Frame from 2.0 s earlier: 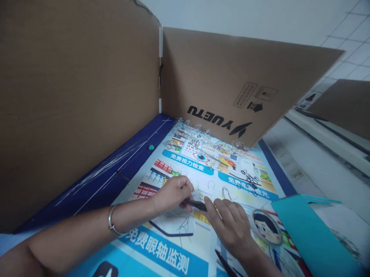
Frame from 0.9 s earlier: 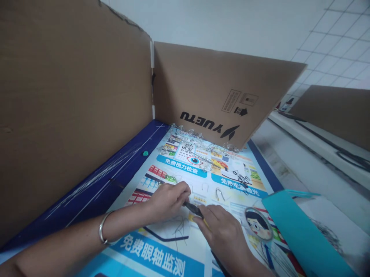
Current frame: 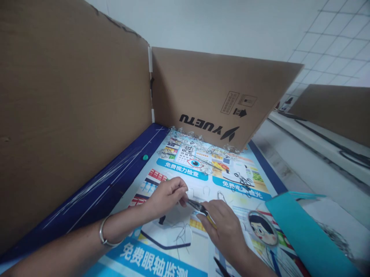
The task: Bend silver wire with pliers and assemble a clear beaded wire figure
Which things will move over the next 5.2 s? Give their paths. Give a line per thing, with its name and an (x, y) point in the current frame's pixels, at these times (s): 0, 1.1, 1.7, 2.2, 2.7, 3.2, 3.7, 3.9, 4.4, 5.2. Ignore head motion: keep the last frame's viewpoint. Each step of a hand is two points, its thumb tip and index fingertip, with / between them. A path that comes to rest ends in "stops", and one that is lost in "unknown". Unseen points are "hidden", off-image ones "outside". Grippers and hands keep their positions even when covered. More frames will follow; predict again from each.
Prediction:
yellow-handled pliers: (203, 209) (213, 212) (215, 207) (215, 206) (217, 204) (223, 201) (223, 204) (223, 206) (224, 204) (215, 225)
bent silver wire piece: (187, 195) (191, 195) (192, 197) (198, 194) stops
bent silver wire piece: hidden hidden hidden (187, 233) (183, 229) (183, 229) (183, 229) (182, 229) (182, 228) (193, 217)
left hand: (185, 189)/(186, 195) (186, 194)/(188, 195) (184, 201)/(185, 206) (184, 227)/(186, 230) (178, 238)/(182, 241) (178, 240)/(182, 244) (178, 242)/(181, 246) (179, 243)/(182, 248) (180, 243)/(184, 246) (196, 208)/(193, 216)
right hand: (201, 214)/(201, 205) (208, 214)/(208, 216) (215, 209)/(219, 214) (215, 208)/(218, 211) (217, 205)/(221, 210) (222, 203)/(227, 206) (225, 207)/(228, 209) (225, 209)/(228, 211) (226, 208)/(230, 211) (216, 228)/(219, 231)

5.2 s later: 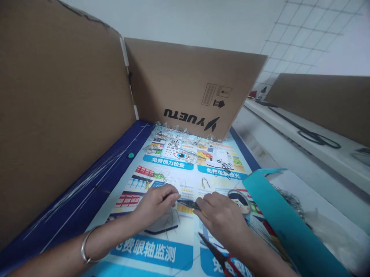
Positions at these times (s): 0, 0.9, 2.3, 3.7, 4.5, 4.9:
right hand: (197, 208)/(199, 210) (197, 215)/(195, 208) stops

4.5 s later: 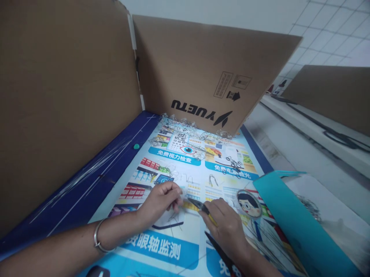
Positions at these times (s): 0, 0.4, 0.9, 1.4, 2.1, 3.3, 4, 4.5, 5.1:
yellow-handled pliers: (204, 208) (204, 209) (198, 213) (199, 212) (201, 212) (202, 211) stops
left hand: (183, 189)/(180, 198) (181, 190)/(177, 197) (181, 192)/(178, 201) (181, 191)/(179, 199) (181, 190)/(178, 197) (184, 196)/(180, 197) (183, 196)/(179, 195) (184, 195)/(179, 195) (187, 198)/(183, 205)
right hand: (203, 211)/(204, 208) (203, 213)/(203, 207) (196, 217)/(198, 214) (201, 215)/(201, 208) (199, 215)/(201, 210) (200, 214)/(202, 208) stops

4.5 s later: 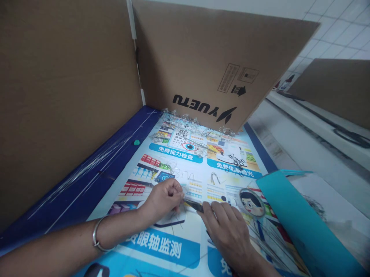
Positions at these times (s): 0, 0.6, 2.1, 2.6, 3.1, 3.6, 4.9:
left hand: (186, 194)/(181, 193) (189, 196)/(184, 204) (186, 197)/(181, 203) (186, 196)/(181, 204) (186, 197)/(180, 205) (184, 200)/(179, 205) (186, 189)/(188, 200)

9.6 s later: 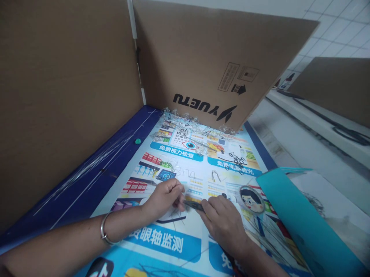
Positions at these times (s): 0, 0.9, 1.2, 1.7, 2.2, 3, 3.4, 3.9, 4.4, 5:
left hand: (185, 186)/(183, 193) (186, 188)/(183, 195) (185, 187)/(184, 195) (186, 189)/(184, 197) (185, 186)/(184, 193) (187, 189)/(185, 197) (187, 192)/(182, 200) (187, 192)/(184, 200) stops
right hand: (200, 210)/(201, 205) (201, 211)/(201, 207) (200, 210)/(203, 212) (201, 212)/(201, 210) (198, 212)/(199, 207) (196, 213)/(197, 209) (195, 214)/(197, 213) (196, 213)/(198, 211) stops

